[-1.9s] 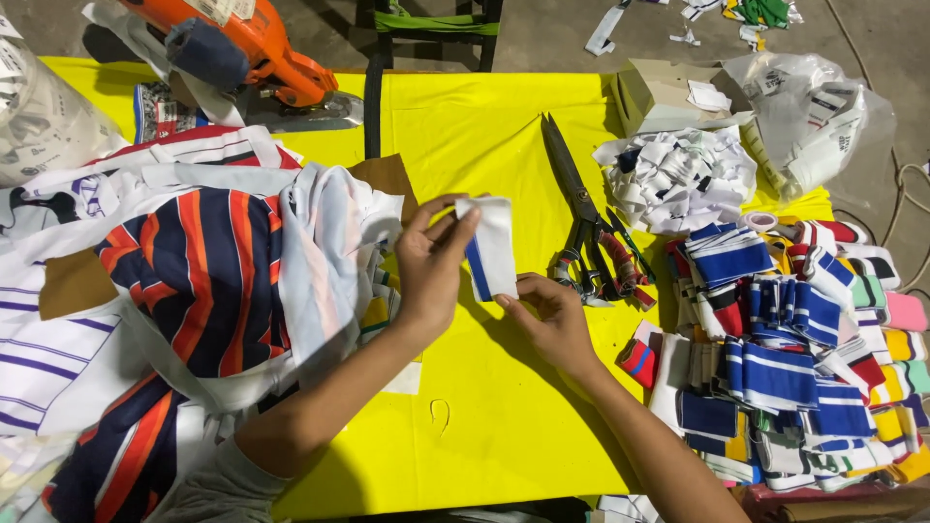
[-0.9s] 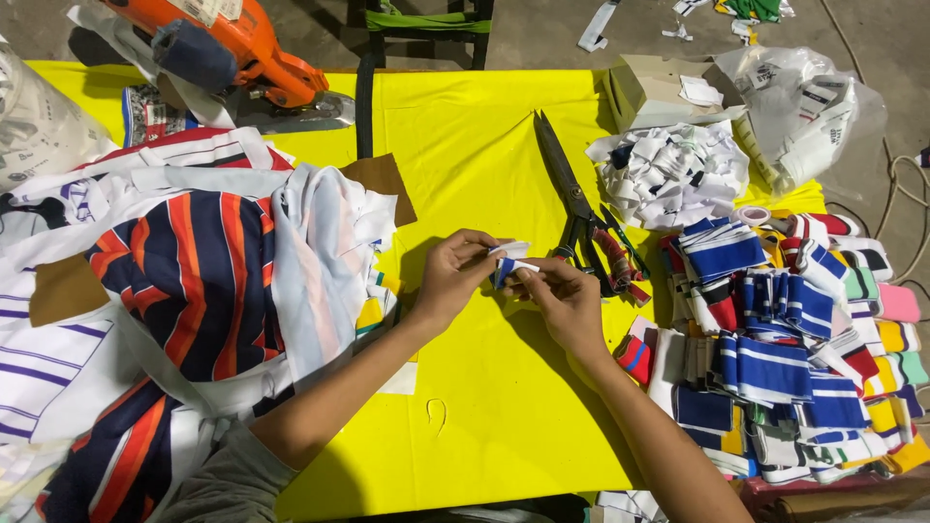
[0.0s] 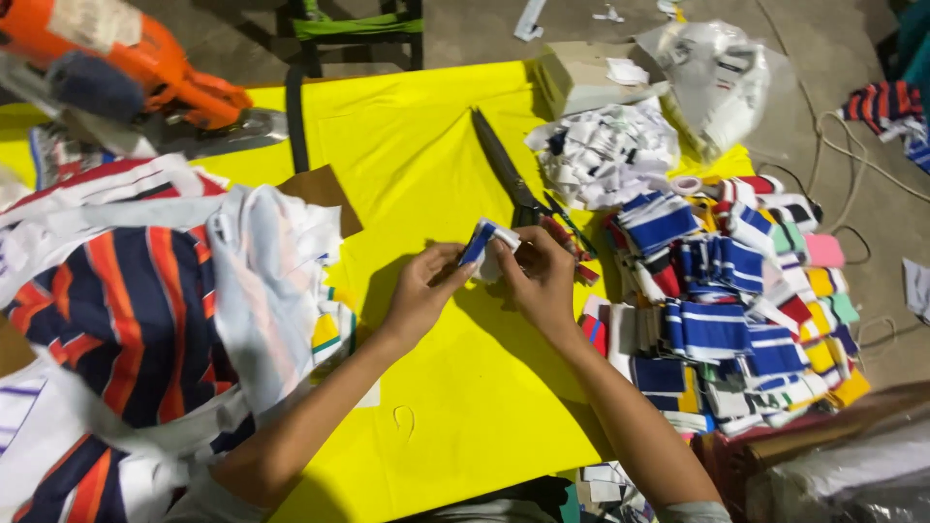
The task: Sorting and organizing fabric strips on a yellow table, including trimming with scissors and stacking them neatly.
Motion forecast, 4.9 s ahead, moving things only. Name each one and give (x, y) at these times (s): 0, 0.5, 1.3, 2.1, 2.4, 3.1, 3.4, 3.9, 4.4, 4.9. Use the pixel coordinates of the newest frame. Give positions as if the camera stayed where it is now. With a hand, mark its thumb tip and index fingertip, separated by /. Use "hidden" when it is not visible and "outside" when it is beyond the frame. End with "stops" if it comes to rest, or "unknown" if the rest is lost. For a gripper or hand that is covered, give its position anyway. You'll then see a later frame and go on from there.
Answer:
white fabric strip with blue stripe: (488, 244) (711, 251) (782, 340) (777, 330) (701, 321) stops
navy and orange striped fabric with white reverse: (167, 320) (167, 320) (167, 320) (167, 320) (167, 320) (167, 320) (170, 304) (270, 308) (349, 309) (455, 310)
left hand: (475, 269)/(470, 251) (675, 255)/(660, 214) (764, 349)/(776, 342) (770, 346)/(790, 294) (526, 289)/(509, 246) (239, 313)/(192, 276) (175, 361)/(131, 340) (231, 363)/(173, 332) (350, 319)/(357, 303) (406, 335)/(383, 274)
right hand: (494, 246)/(502, 240) (724, 267)/(724, 268) (826, 349)/(856, 340) (796, 325)/(793, 330) (563, 315)/(572, 301) (267, 305)/(268, 293) (131, 329)/(134, 315) (280, 324)/(284, 310) (359, 241)/(385, 217) (510, 245)/(530, 257)

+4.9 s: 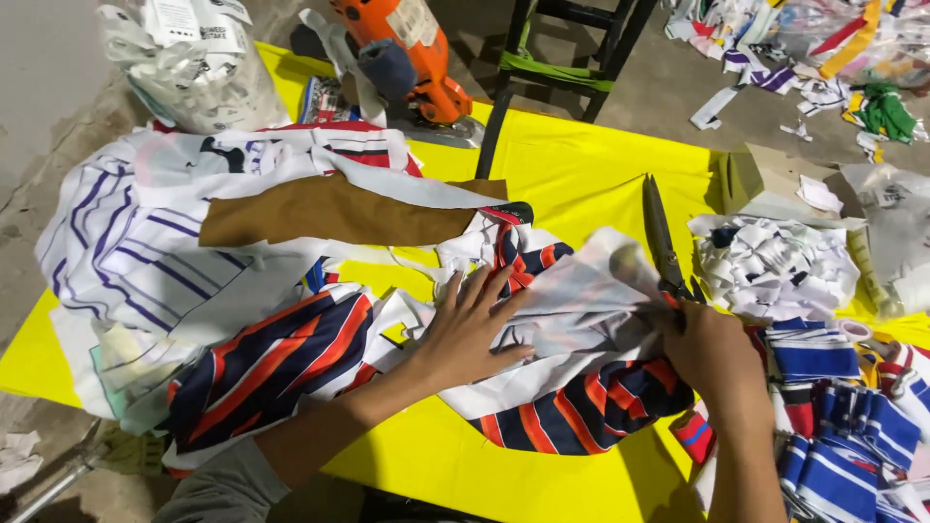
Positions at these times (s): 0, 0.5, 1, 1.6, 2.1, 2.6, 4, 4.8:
black patterned fabric strip with red edge: (421, 190) (421, 190) (421, 190) (432, 195) (614, 313) (645, 284) (615, 270) (572, 255)
navy and orange striped fabric with white reverse: (574, 349) (587, 364) (540, 324) (441, 337) stops
left hand: (532, 351)/(530, 291) (477, 275)/(463, 239) (522, 394)/(526, 256) (460, 403)/(499, 312) (572, 274)/(587, 267) (654, 256)/(675, 257) (620, 233)/(647, 243) (565, 166)/(581, 167)
right hand: (660, 313)/(671, 332) (702, 352)/(723, 365) (532, 341)/(536, 292) (521, 248)/(532, 244) (641, 370)/(638, 351) (630, 310)/(684, 284) (564, 334)/(565, 319) (572, 331)/(574, 342)

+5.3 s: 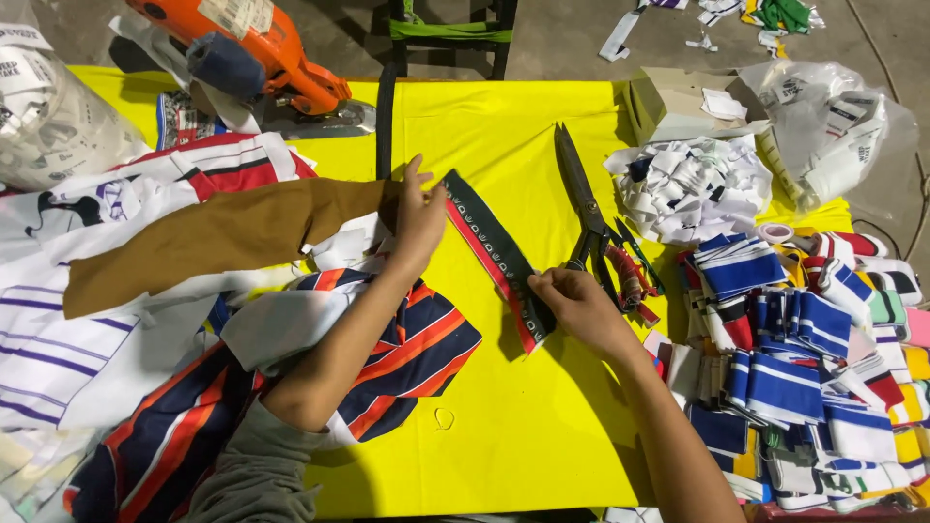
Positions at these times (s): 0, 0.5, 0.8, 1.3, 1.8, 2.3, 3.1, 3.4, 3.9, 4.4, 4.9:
black patterned fabric strip with red edge: (494, 259) (507, 268) (514, 246) (500, 241) (502, 241) (503, 244) (494, 252) (497, 255) (496, 254) (498, 271) (511, 322)
left hand: (442, 192)/(422, 158) (504, 224)/(479, 190) (511, 225)/(507, 209) (496, 226)/(502, 214) (521, 264)/(512, 218) (517, 256)/(508, 210) (507, 235)/(492, 199) (505, 239)/(491, 198) (504, 238)/(489, 196) (502, 235)/(488, 197) (512, 252)/(507, 212)
right hand: (535, 280)/(530, 308) (553, 317)/(527, 266) (543, 288)/(540, 234) (552, 274)/(558, 225) (543, 313)/(537, 303) (540, 332)/(543, 321) (527, 326)/(520, 315) (525, 345)/(518, 330) (531, 337)/(526, 325) (530, 359)/(531, 351) (526, 435)/(540, 425)

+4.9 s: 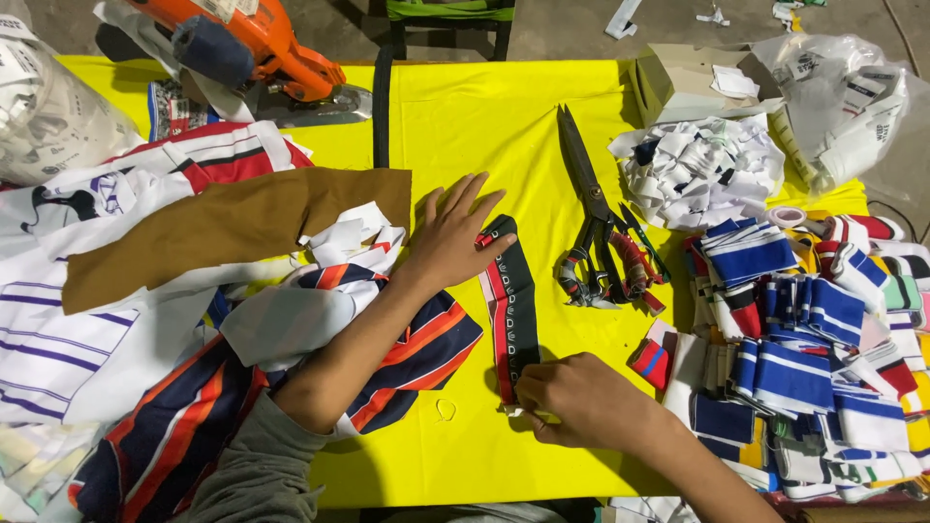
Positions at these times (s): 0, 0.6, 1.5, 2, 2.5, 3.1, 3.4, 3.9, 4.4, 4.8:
black patterned fabric strip with red edge: (510, 308) (507, 280) (496, 317) (493, 296) (492, 285) (487, 295) (487, 293) (490, 297) (500, 298) (667, 316)
left hand: (510, 237)/(505, 196) (481, 270)/(499, 215) (495, 243)/(489, 222) (481, 188)/(488, 218) (471, 193)/(479, 207) (453, 185)/(471, 189) (462, 188)/(476, 196) (471, 195)/(481, 206) (521, 235)/(522, 250) (630, 326)/(633, 306)
right hand: (526, 420)/(540, 410) (575, 330)/(569, 302) (509, 417)/(513, 402) (500, 264)/(491, 250) (488, 230)/(487, 221) (490, 263)/(490, 254) (500, 310)/(508, 309) (499, 337)/(503, 329) (512, 298)/(518, 283) (677, 329)/(692, 319)

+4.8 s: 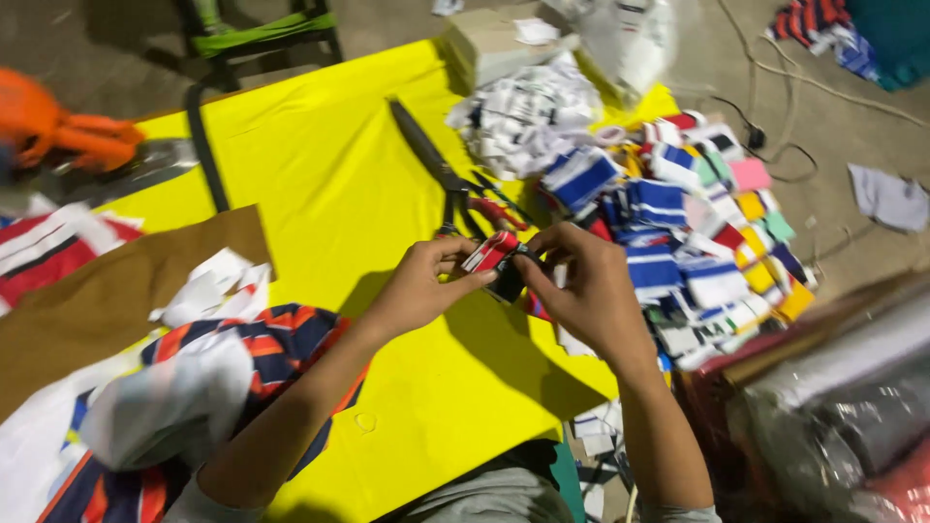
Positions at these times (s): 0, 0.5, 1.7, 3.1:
black patterned fabric strip with red edge: (498, 261) (741, 255) (687, 310) hidden
navy and orange striped fabric with white reverse: (225, 381) (225, 381) (225, 381) (188, 380)
left hand: (491, 280)/(492, 262) (705, 271)/(707, 235) (324, 266)/(307, 246) (176, 356)/(152, 323)
right hand: (519, 269)/(528, 256) (737, 265)/(753, 258) (378, 310)/(386, 299) (214, 201)/(214, 202)

